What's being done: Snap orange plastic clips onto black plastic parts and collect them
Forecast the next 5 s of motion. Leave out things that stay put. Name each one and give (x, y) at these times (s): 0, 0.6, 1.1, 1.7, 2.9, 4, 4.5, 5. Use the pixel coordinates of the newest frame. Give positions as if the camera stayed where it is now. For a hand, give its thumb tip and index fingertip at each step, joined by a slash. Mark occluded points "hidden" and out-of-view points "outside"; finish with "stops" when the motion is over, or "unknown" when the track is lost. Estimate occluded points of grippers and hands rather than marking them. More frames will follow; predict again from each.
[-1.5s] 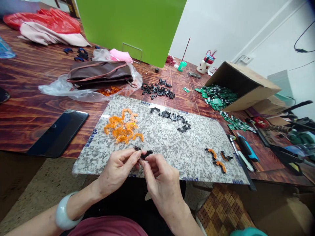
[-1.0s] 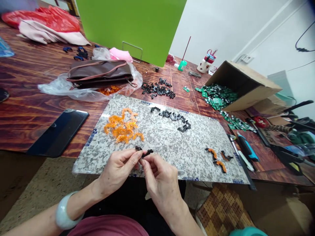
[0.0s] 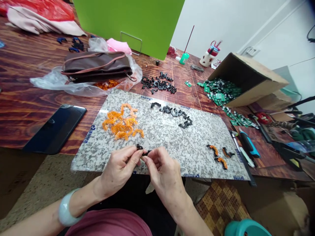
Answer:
left hand: (140, 152)/(142, 164) (143, 155)/(140, 168) (144, 154)/(142, 167) (144, 151)/(148, 157) (142, 146)/(145, 156) (142, 151)/(144, 160) (144, 156)/(142, 170) (144, 152)/(147, 159)
right hand: (146, 158)/(146, 161) (148, 160)/(151, 159) (150, 164)/(156, 160) (151, 159)/(152, 153) (147, 158)/(141, 156) (146, 156)/(146, 163) (151, 159)/(154, 160) (148, 164)/(152, 151)

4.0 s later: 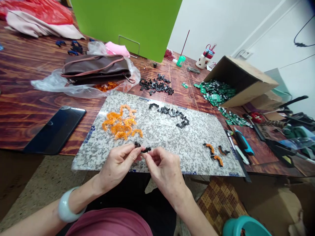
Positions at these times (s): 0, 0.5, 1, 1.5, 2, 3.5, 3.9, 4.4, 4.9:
black plastic part: (142, 148) (144, 152) (145, 152) (144, 151) (145, 146) (143, 149) (144, 142) (141, 137) (141, 136)
orange plastic clip: (138, 132) (138, 132) (138, 132) (138, 132) (138, 132) (138, 132) (138, 132) (138, 131) (161, 136)
left hand: (141, 150)/(143, 159) (143, 155)/(141, 168) (143, 151)/(146, 157) (142, 148)/(146, 153) (142, 147)/(144, 156) (142, 152)/(138, 163) (140, 144)/(142, 153) (134, 140)/(138, 145) (135, 140)/(141, 144)
right hand: (145, 155)/(145, 161) (150, 158)/(153, 159) (147, 163)/(151, 150) (149, 159)/(147, 157) (146, 157)/(146, 158) (148, 147)/(147, 157) (155, 135)/(149, 143) (139, 133)/(140, 130) (159, 138)/(160, 138)

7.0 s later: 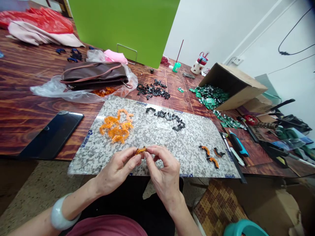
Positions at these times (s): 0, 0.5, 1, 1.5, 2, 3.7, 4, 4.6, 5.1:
black plastic part: (141, 149) (143, 151) (145, 159) (146, 161) (149, 163) (112, 182) (112, 179) stops
orange plastic clip: (141, 151) (143, 153) (144, 161) (146, 163) (149, 164) (111, 180) (111, 177) (106, 179) (107, 179)
small mallet with black handle: (235, 158) (235, 158) (235, 158) (235, 158) (235, 158) hidden hidden (122, 213) (129, 208)
left hand: (139, 155)/(141, 164) (142, 157)/(141, 166) (142, 163)/(144, 170) (144, 166)/(149, 164) (144, 167)/(151, 166) (107, 186)/(112, 190) (107, 182)/(112, 187) (104, 183)/(111, 189) (103, 184)/(112, 188)
right hand: (149, 154)/(144, 153) (148, 157)/(147, 151) (148, 160)/(146, 161) (151, 163)/(148, 162) (148, 165)/(147, 164) unknown

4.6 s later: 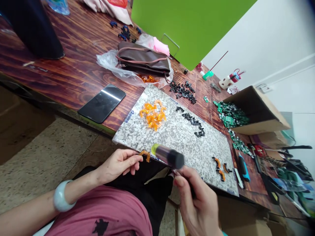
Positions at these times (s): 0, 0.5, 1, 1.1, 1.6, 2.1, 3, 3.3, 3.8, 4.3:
black plastic part: (145, 156) (145, 156) (145, 156) (145, 160) (147, 163) (147, 156) (172, 152) (181, 150) (184, 156) (188, 161)
orange plastic clip: (146, 154) (145, 154) (146, 154) (146, 159) (148, 164) (148, 154) (173, 153) (182, 153) (185, 158) (188, 164)
small mallet with black handle: (183, 182) (188, 181) (182, 178) (183, 179) (186, 180) (196, 188) (239, 156) (234, 156) (261, 166) (261, 166)
left hand: (143, 157)/(141, 164) (142, 157)/(141, 163) (143, 158)/(142, 164) (142, 163)/(142, 168) (140, 167)/(147, 164) (147, 158)/(140, 167) unknown
right hand: (177, 178)/(171, 176) (183, 179)/(178, 174) (175, 177)/(170, 176) (179, 178)/(173, 177) (179, 178)/(175, 178) (184, 182)/(179, 182) (236, 152)/(231, 152) (231, 149)/(229, 150) (206, 161)/(205, 150) (194, 165)/(191, 164)

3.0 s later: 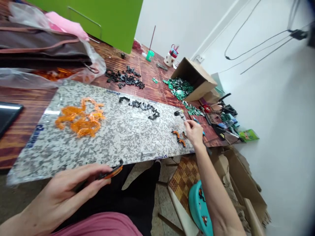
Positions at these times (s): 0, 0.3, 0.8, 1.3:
black plastic part: (115, 156) (124, 149) (132, 153) (131, 158)
orange plastic clip: (117, 156) (127, 151) (134, 154) (132, 161)
small mallet with black handle: (188, 125) (189, 125) (192, 130) (192, 130)
right hand: (186, 122)/(183, 123) (186, 120)/(185, 121) (149, 148)/(147, 137) (135, 160)/(132, 160)

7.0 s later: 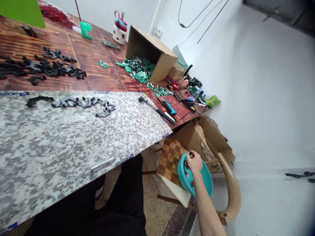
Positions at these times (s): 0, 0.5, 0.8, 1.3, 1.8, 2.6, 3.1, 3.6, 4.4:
black plastic part: (104, 113) (104, 113) (104, 113) (102, 115) (32, 169) outside outside outside outside
thin metal pin: hidden hidden hidden hidden hidden hidden (48, 147) outside outside
right hand: (191, 146)/(190, 149) (201, 148)/(199, 152) (151, 121)/(148, 119) (91, 117)/(95, 119) (2, 169)/(22, 165) (73, 134)/(73, 136) (44, 152)/(48, 156) outside outside

